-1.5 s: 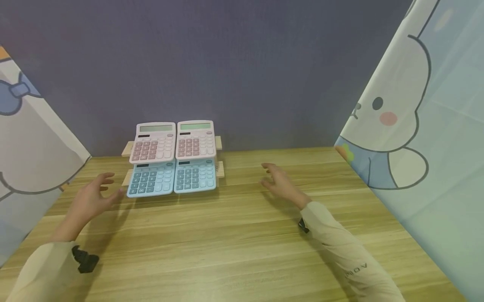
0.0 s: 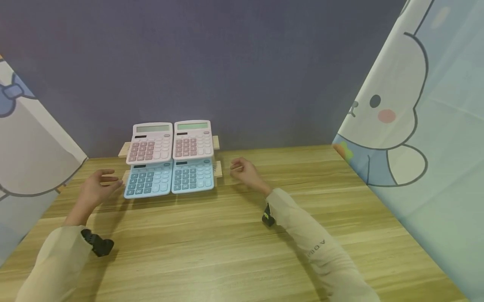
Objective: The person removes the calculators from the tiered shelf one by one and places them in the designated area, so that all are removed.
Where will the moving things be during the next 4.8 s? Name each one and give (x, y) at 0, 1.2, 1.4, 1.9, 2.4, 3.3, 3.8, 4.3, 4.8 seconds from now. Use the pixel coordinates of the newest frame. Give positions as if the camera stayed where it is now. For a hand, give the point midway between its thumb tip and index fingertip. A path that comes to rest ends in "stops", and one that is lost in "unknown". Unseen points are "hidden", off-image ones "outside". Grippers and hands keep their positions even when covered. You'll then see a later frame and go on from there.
right hand: (229, 169) (218, 169) stops

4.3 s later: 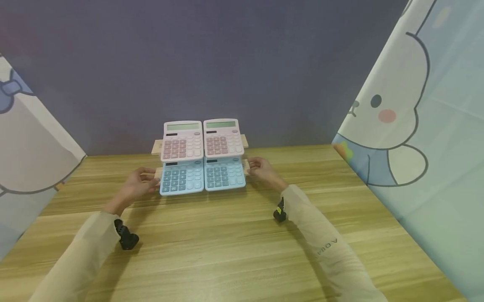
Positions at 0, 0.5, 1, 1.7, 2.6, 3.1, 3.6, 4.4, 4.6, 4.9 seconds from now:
right hand: (248, 167) (248, 167) (247, 167) (247, 167) (247, 167) (247, 167) (252, 161) (245, 149) (242, 148) (241, 147)

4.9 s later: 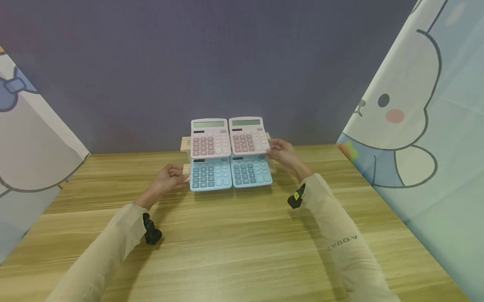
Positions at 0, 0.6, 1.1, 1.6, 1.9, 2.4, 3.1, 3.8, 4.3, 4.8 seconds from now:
pink calculator: (249, 136) (249, 135) (249, 136) (251, 136) (253, 135) (259, 133) (269, 133) (284, 135) (291, 136) (291, 145)
right hand: (268, 146) (268, 146) (268, 146) (270, 145) (273, 145) (279, 144) (291, 144) (304, 146) (312, 147) (311, 156)

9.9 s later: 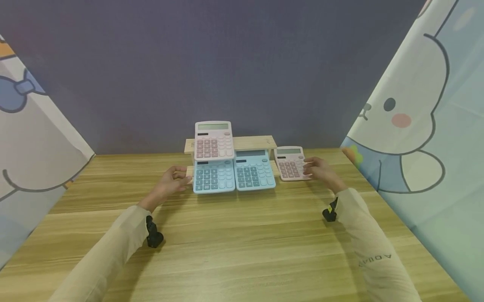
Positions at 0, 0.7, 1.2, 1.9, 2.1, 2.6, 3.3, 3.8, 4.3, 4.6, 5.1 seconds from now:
right hand: (308, 167) (289, 165) (277, 162) (254, 163) (249, 162) (238, 156) (232, 152) stops

